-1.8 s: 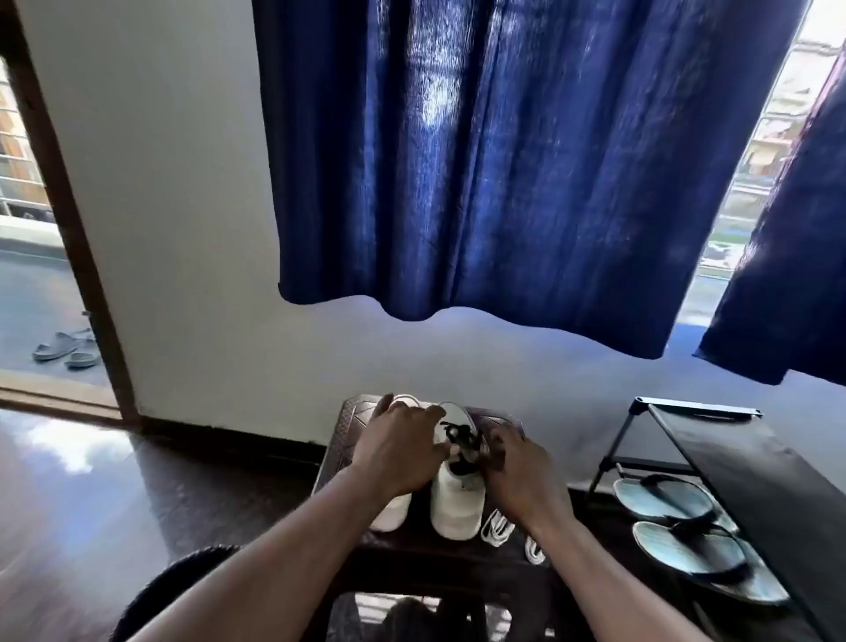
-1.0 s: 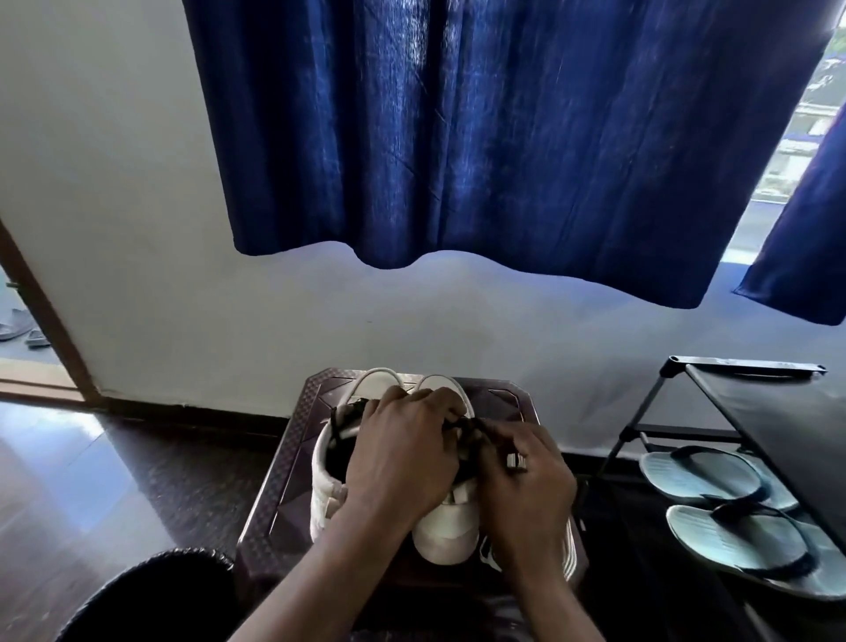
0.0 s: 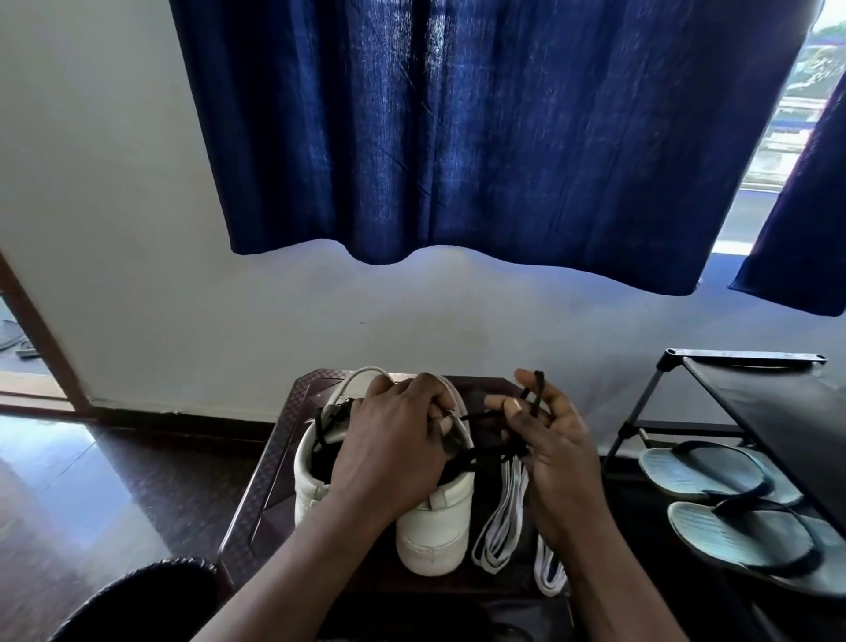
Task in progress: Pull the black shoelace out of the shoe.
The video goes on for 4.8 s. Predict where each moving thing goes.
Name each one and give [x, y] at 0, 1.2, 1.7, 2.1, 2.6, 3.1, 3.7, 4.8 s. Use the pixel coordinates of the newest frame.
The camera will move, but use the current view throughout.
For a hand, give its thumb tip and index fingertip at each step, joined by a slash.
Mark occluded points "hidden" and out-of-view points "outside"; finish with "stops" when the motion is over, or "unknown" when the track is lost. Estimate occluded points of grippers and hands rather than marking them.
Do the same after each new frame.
black shoelace: [509, 426] [443, 416] [438, 417] [442, 425] [440, 390] [443, 390] [451, 419] [448, 414]
left hand: [439, 416]/[450, 400] [441, 411]/[446, 385] [446, 406]/[444, 409] [440, 398]/[430, 406] [420, 346]/[432, 375] [424, 354]/[435, 377] [442, 395]/[450, 404] [450, 394]/[441, 385]
right hand: [512, 403]/[515, 373] [461, 427]/[468, 422] [457, 424]/[473, 424] [466, 424]/[478, 436] stops

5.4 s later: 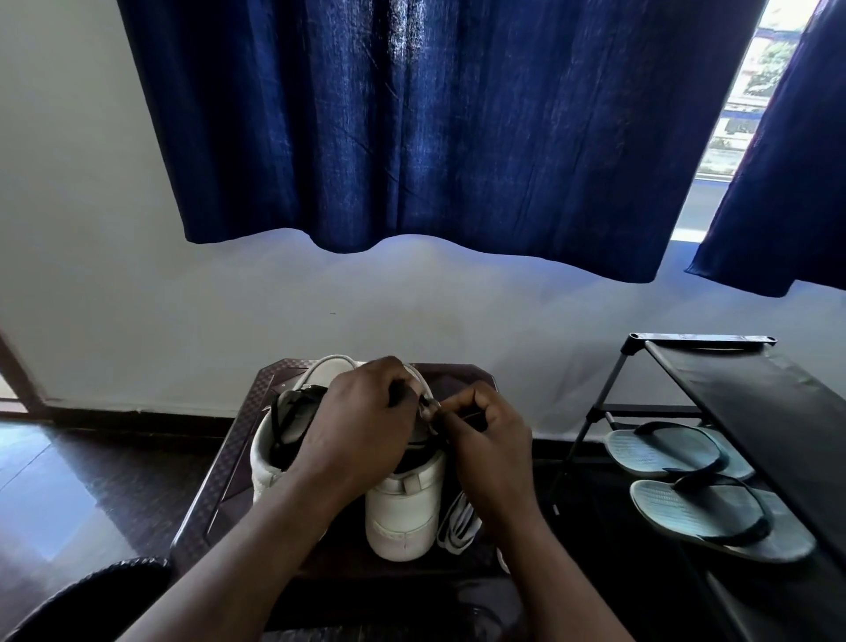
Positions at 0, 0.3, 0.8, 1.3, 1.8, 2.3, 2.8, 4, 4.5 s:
black shoelace: [412, 400] [417, 403] [430, 406] [406, 396] [382, 399] [414, 402] [392, 407] [416, 407] [419, 394]
white sneaker: [407, 473] [417, 469] [425, 471] [422, 469] [418, 469] [415, 473] [389, 483] [396, 477] [396, 478]
left hand: [408, 389]/[421, 400] [394, 383]/[382, 397] [419, 387]/[397, 401] [398, 346]/[398, 370] [349, 342]/[333, 353] [414, 410]/[378, 427] [370, 408]/[356, 440] stops
right hand: [431, 409]/[440, 419] [453, 402]/[454, 409] [458, 404]/[455, 407] [458, 403]/[457, 409] [454, 401]/[455, 408] [446, 403]/[435, 380] [398, 419]/[395, 409] [457, 393]/[458, 378] [483, 356]/[477, 363]

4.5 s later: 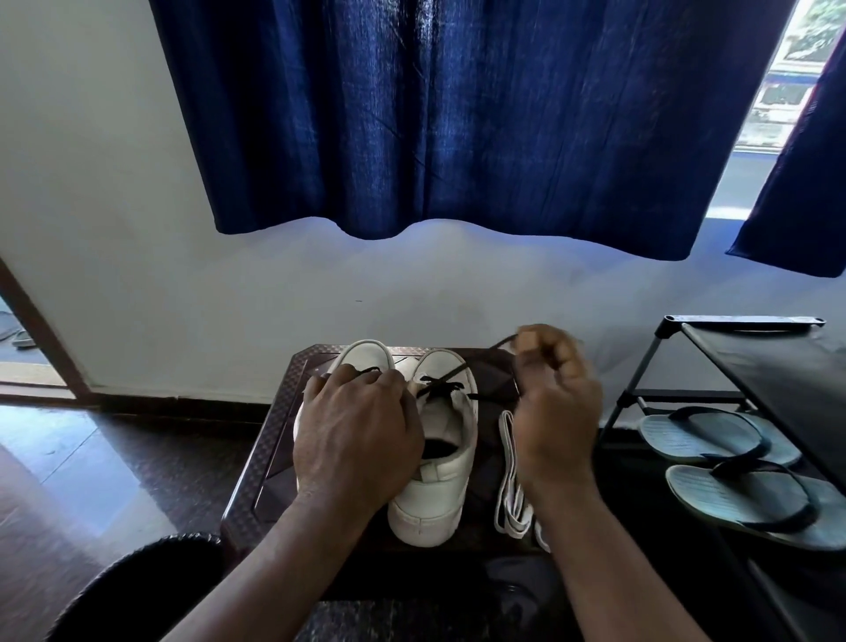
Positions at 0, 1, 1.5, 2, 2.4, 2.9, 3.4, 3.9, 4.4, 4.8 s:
black shoelace: [456, 375] [443, 388] [431, 388] [455, 391] [454, 394] [459, 394] [458, 397] [452, 394] [450, 374] [448, 384]
white sneaker: [435, 457] [433, 458] [430, 465] [438, 458] [434, 464] [437, 464] [457, 475] [450, 463] stops
left hand: [405, 390]/[392, 419] [405, 394]/[389, 420] [405, 393]/[392, 420] [411, 390]/[398, 419] [439, 390]/[451, 381] [438, 380]/[445, 381] [456, 386]/[458, 386] [448, 366]/[433, 386] [435, 323]/[432, 347] [445, 342]/[431, 378]
right hand: [520, 336]/[516, 343] [476, 362]/[477, 370] [439, 396]/[440, 396] [510, 371]/[511, 375] [457, 402]/[462, 390] [469, 400]/[480, 393] [477, 400]/[487, 396] stops

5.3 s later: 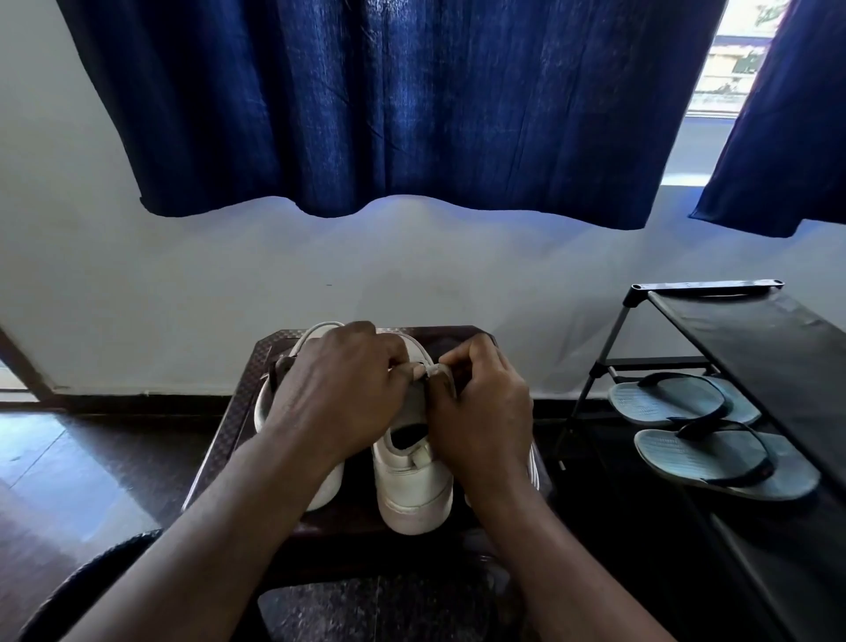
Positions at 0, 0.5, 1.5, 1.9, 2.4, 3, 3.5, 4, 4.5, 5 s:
white sneaker: [412, 443] [409, 439] [412, 445] [408, 440] [394, 445] stops
left hand: [420, 352]/[408, 348] [357, 287]/[363, 310] [410, 365]/[410, 373] [349, 364]/[358, 358] [389, 370]/[366, 388] [387, 378]/[332, 410] [371, 367]/[344, 401] [375, 370]/[350, 399] [378, 371]/[353, 397] [381, 373]/[356, 394]
right hand: [436, 370]/[445, 367] [438, 372]/[445, 368] [435, 369]/[446, 368] [440, 373]/[443, 363] [432, 377]/[424, 376] [405, 386]/[394, 361] [433, 364]/[442, 335] [423, 349]/[421, 357] [396, 376]/[396, 379] [421, 359]/[414, 358]

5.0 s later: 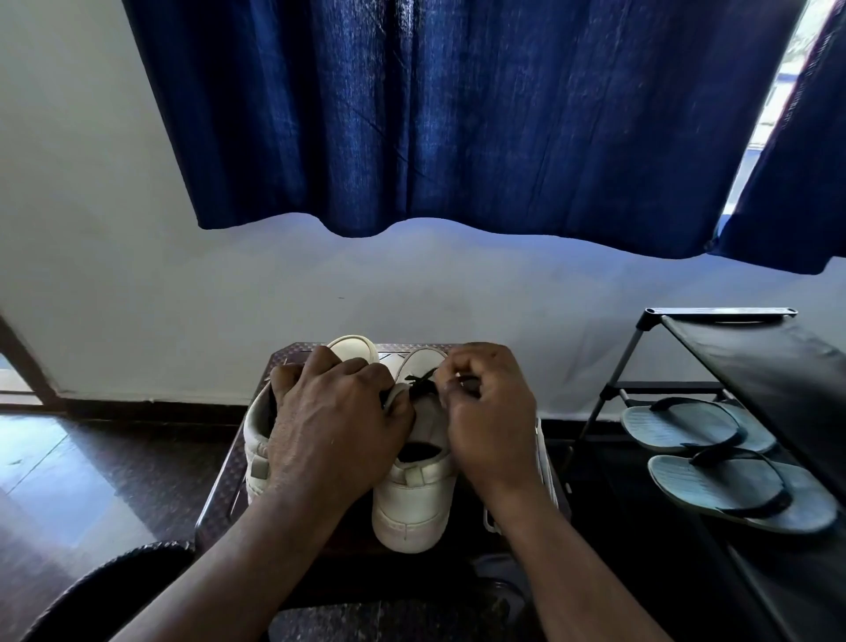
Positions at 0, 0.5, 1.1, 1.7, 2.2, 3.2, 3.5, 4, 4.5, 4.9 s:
black shoelace: [426, 384] [415, 380] [427, 383] [446, 374] [416, 384] [431, 391] [438, 389] [439, 389] [440, 400] [429, 396]
white sneaker: [416, 459] [413, 460] [419, 454] [420, 455] [417, 459] [419, 465] [419, 466] [423, 463] [430, 478] [429, 473]
left hand: [404, 391]/[376, 411] [400, 385]/[374, 415] [403, 385]/[377, 410] [398, 383]/[376, 409] [403, 384]/[375, 412] [415, 389]/[427, 387] [422, 395]/[433, 387] [422, 382]/[423, 383] [429, 394]/[431, 384] [415, 364]/[414, 363]
right hand: [442, 377]/[437, 377] [414, 390]/[416, 406] [443, 363]/[457, 357] [506, 332]/[484, 342] [432, 383]/[427, 393] [440, 397]/[433, 384] [438, 400]/[449, 388] [459, 399]/[457, 396] [460, 406]/[462, 399] [462, 403]/[463, 400]

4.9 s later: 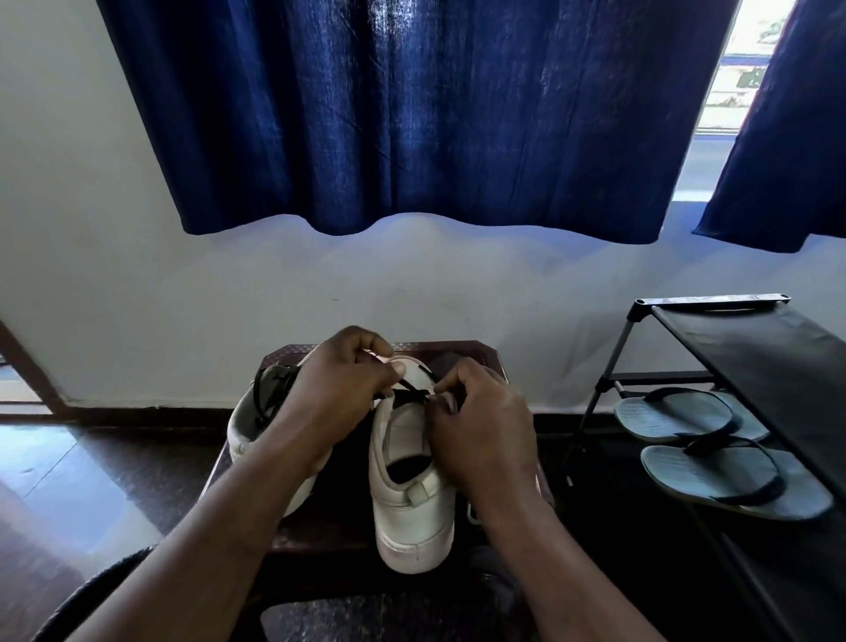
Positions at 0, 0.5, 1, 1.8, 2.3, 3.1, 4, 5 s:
left hand: [396, 363]/[394, 361] [407, 360]/[384, 375] [397, 365]/[363, 389] [407, 390]/[405, 395] [412, 372]/[392, 397] [403, 374]/[400, 404] [346, 320]/[357, 345] [396, 357]/[413, 374]
right hand: [442, 399]/[443, 396] [439, 398]/[443, 395] [438, 396]/[442, 393] [436, 398]/[439, 394] [439, 399]/[440, 394] [440, 397]/[419, 387] [437, 390]/[440, 393] [436, 391]/[439, 380]

